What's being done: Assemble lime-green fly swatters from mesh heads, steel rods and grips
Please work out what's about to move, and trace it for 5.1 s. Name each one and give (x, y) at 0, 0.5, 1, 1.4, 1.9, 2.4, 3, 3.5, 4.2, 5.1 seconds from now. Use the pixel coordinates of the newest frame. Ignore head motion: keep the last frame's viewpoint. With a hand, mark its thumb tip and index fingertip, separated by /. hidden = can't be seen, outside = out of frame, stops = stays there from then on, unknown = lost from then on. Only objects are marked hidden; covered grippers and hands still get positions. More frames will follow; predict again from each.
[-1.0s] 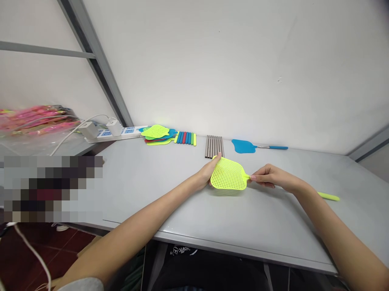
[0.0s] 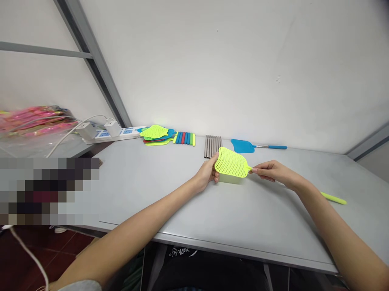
lime-green fly swatter with steel rod: (233, 164) (233, 164) (231, 164) (228, 167) (227, 165) (211, 151) (200, 143) (193, 156) (185, 165) (182, 178)
left hand: (221, 153)/(222, 168) (226, 159)/(222, 171) (229, 162)/(229, 170) (230, 171)/(233, 174) (229, 167)/(231, 170) (211, 152)/(211, 152) (186, 142)/(188, 139) (214, 160)/(215, 150) (230, 175)/(233, 175) (234, 179)/(230, 183)
right hand: (254, 170)/(249, 175) (253, 175)/(250, 178) (264, 177)/(272, 185) (260, 178)/(261, 186) (256, 178)/(254, 186) (267, 173)/(264, 183) (268, 174)/(269, 181) (268, 176)/(267, 184) (263, 180)/(267, 190) (275, 168)/(262, 164)

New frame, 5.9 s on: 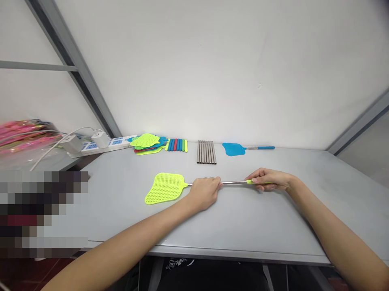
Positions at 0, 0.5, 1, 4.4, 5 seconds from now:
lime-green fly swatter with steel rod: (168, 188) (164, 190) (163, 196) (173, 178) (172, 167)
left hand: (221, 185)/(218, 189) (220, 184)/(216, 190) (224, 187)/(219, 193) (273, 176)/(269, 182) (255, 203)/(238, 209)
right hand: (252, 182)/(244, 185) (249, 183)/(242, 187) (244, 186)/(235, 189) (246, 178)/(243, 182) (250, 175)/(246, 180)

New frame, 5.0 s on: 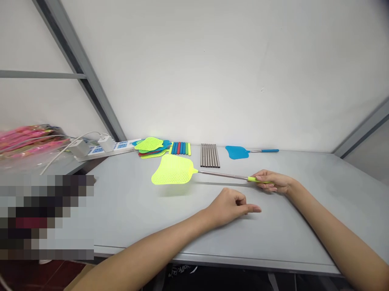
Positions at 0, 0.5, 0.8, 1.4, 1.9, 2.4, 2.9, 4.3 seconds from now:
lime-green fly swatter with steel rod: (176, 171) (178, 158) (180, 156) (183, 151) (181, 161) (179, 167) (179, 173) (172, 169)
left hand: (261, 208)/(244, 214) (228, 166)/(223, 188) (213, 159)/(218, 178) (204, 153)/(214, 171) (189, 158)/(203, 161) (191, 164)/(201, 162) (194, 170)/(201, 168) (185, 165)/(193, 160)
right hand: (255, 179)/(250, 183) (256, 175)/(253, 181) (256, 175)/(254, 180) (256, 173)/(258, 180) (255, 175)/(261, 183) (256, 170)/(247, 173) (258, 161)/(248, 164) (246, 173)/(238, 178)

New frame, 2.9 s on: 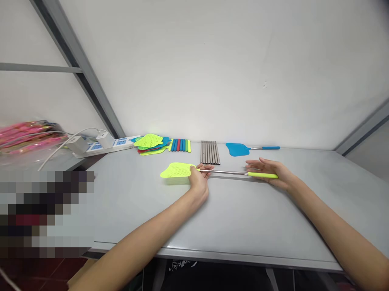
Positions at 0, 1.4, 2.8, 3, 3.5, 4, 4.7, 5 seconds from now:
lime-green fly swatter with steel rod: (179, 170) (172, 166) (170, 166) (171, 167) (179, 167) (178, 164) stops
left hand: (195, 167)/(201, 164) (185, 161)/(193, 157) (181, 165)/(194, 163) (181, 165)/(194, 164) (192, 165)/(204, 165) (196, 160)/(208, 161) (202, 161)/(214, 166) (202, 160)/(216, 167)
right hand: (260, 158)/(249, 161) (247, 170)/(239, 175) (241, 181)/(240, 189) (241, 182)/(241, 189) (251, 191)/(246, 191) (254, 179)/(256, 181) (251, 174)/(255, 183) (249, 174)/(254, 185)

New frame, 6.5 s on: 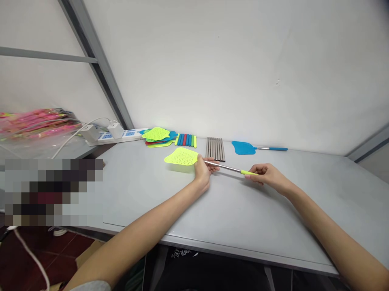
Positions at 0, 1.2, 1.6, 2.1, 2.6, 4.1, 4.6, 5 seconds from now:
lime-green fly swatter with steel rod: (183, 158) (184, 155) (186, 158) (184, 164) (185, 170) (184, 170) (187, 171) (188, 174)
left hand: (201, 156)/(213, 159) (202, 154)/(214, 161) (206, 155)/(217, 162) (206, 155)/(220, 161) (224, 157)/(235, 168) (223, 159)/(237, 167) (227, 158)/(240, 165) (227, 156)/(238, 162)
right hand: (247, 178)/(251, 181) (247, 175)/(249, 187) (257, 163)/(250, 170) (264, 157)/(255, 164) (262, 158)/(254, 165) (256, 163)/(251, 170) (264, 158)/(257, 161) (270, 153)/(261, 156)

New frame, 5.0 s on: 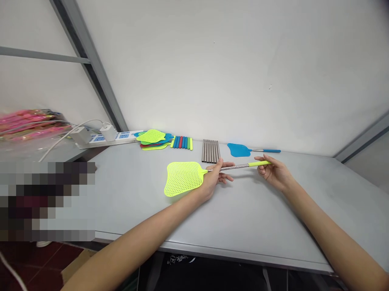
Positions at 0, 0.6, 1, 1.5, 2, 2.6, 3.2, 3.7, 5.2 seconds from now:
lime-green fly swatter with steel rod: (185, 177) (191, 187) (191, 208) (188, 206) (189, 185) (185, 179) (189, 180) (189, 184) (190, 185)
left hand: (224, 159)/(234, 165) (236, 170)/(241, 188) (243, 179)/(242, 204) (243, 180)/(236, 205) (235, 173)/(234, 190) (210, 161)/(218, 177) (225, 171)/(229, 186) (229, 172)/(229, 187) (235, 174)/(236, 192)
right hand: (264, 155)/(257, 158) (243, 169)/(244, 187) (244, 178)/(255, 199) (238, 181)/(254, 206) (239, 171)/(245, 191) (249, 164)/(256, 182) (250, 172)/(254, 190) (250, 170)/(250, 188) (245, 172)/(243, 191)

